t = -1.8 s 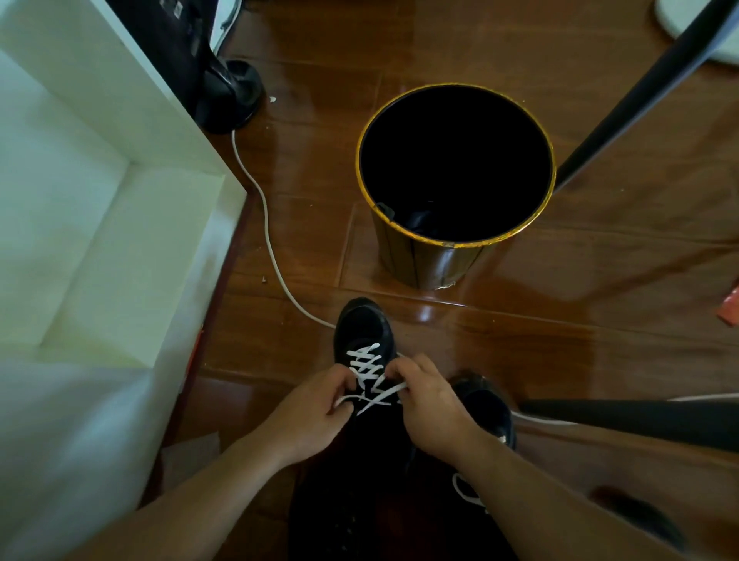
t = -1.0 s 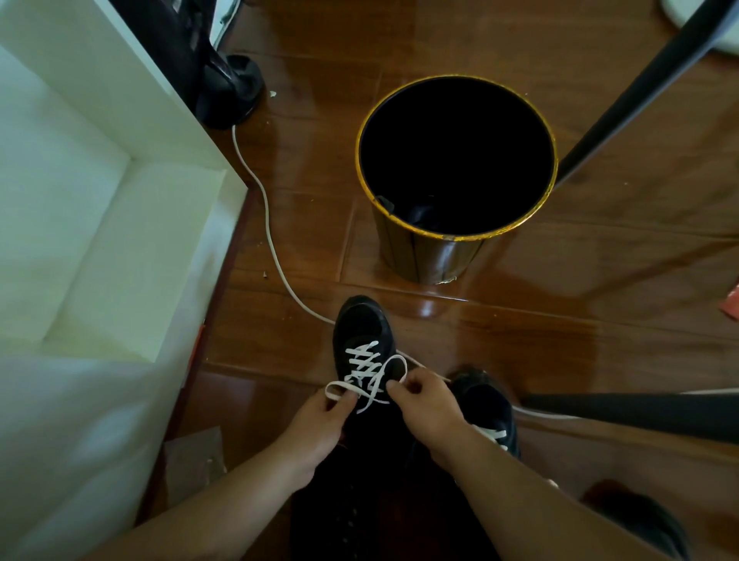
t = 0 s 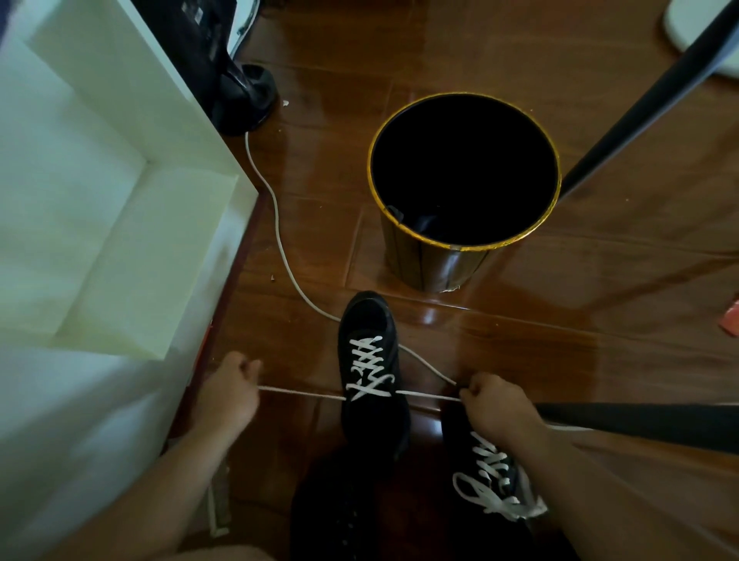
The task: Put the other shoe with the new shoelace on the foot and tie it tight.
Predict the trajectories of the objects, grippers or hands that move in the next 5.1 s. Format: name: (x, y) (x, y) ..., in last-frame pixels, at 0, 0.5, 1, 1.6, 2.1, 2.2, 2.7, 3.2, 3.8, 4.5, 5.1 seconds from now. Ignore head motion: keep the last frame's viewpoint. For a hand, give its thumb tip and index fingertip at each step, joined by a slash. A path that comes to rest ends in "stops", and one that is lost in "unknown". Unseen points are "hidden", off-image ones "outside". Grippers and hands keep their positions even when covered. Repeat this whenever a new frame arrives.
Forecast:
left hand: (256, 359)/(251, 368) (296, 361)/(293, 401) (339, 368)/(348, 380) (364, 347)/(385, 354) (372, 356)/(388, 365) (369, 361)/(379, 378) (304, 324)/(315, 343) (356, 356)/(337, 332) (363, 410)/(373, 355) (365, 397)/(368, 358) (381, 358)/(382, 354)
right hand: (460, 388)/(468, 402) (424, 368)/(433, 378) (395, 370)/(388, 384) (359, 371)/(360, 391) (374, 368)/(366, 366) (374, 368)/(366, 362) (378, 339)/(366, 358) (442, 343)/(435, 343) (375, 394)/(395, 335) (388, 398)/(394, 381) (383, 372)/(369, 372)

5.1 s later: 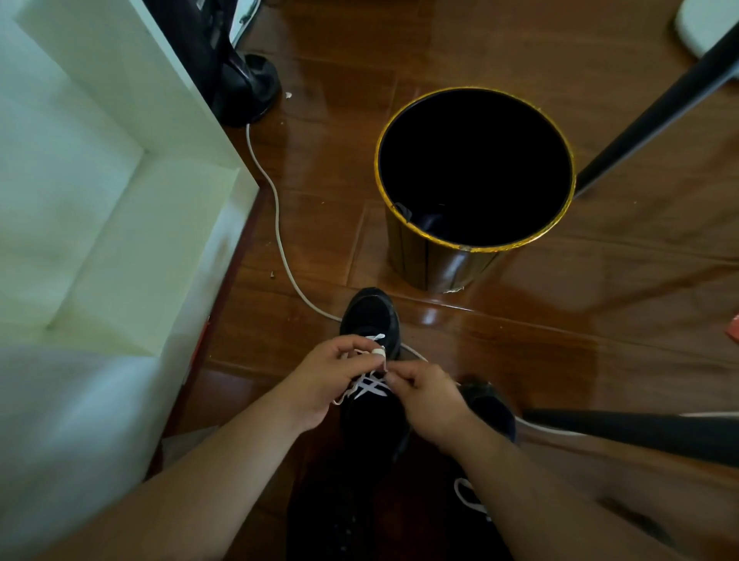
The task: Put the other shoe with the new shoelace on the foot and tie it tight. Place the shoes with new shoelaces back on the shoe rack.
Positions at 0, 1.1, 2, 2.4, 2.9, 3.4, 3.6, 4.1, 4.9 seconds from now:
black sneaker with white laces: (485, 451) (485, 451) (485, 451) (485, 451) (485, 451) (506, 498) (519, 523) (519, 466) (499, 474)
left hand: (384, 360)/(384, 356) (349, 274)/(357, 274) (361, 365)/(363, 368) (357, 367)/(361, 379) (317, 370)/(318, 381) (362, 427)/(342, 389) (364, 425)/(353, 377) (360, 417)/(360, 379) (352, 434)/(356, 393)
right hand: (385, 374)/(371, 374) (356, 370)/(360, 385) (366, 369)/(362, 373) (363, 376)/(359, 371) (400, 398)/(395, 385) (516, 460)/(498, 400) (511, 528)/(519, 443) (483, 469)/(490, 429) (450, 448)/(451, 390)

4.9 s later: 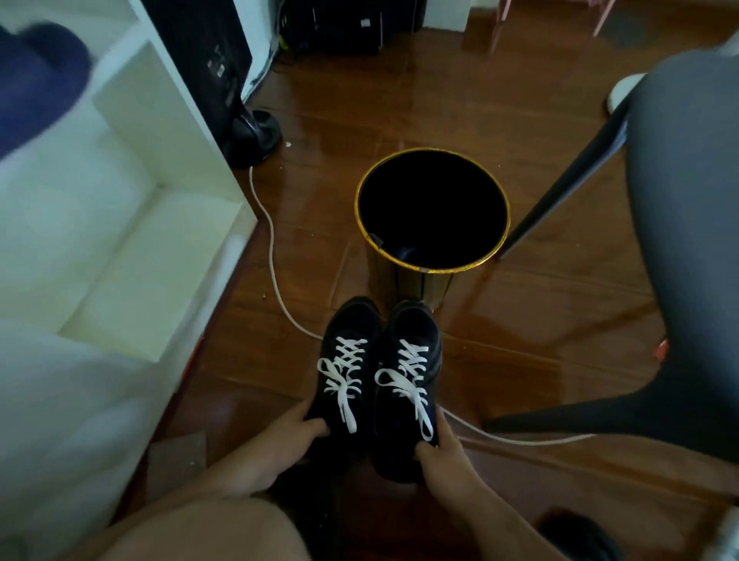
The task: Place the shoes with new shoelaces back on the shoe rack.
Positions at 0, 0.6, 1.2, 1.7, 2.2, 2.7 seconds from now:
black sneaker with white laces: (345, 377) (212, 308) (187, 231) (134, 264) (119, 249) (101, 245)
black sneaker with white laces: (406, 387) hidden (155, 186) (136, 204) (139, 219) (130, 206)
left hand: (327, 433)/(333, 398) (188, 384)/(195, 346) (135, 244)/(158, 231) (98, 271)/(100, 267) (53, 261)/(54, 267) (180, 268)/(188, 249)
right hand: (411, 444)/(413, 394) (377, 385)/(389, 289) (273, 273)/(286, 232) (193, 278)/(208, 252) (155, 298)/(193, 268) (140, 323)/(178, 271)

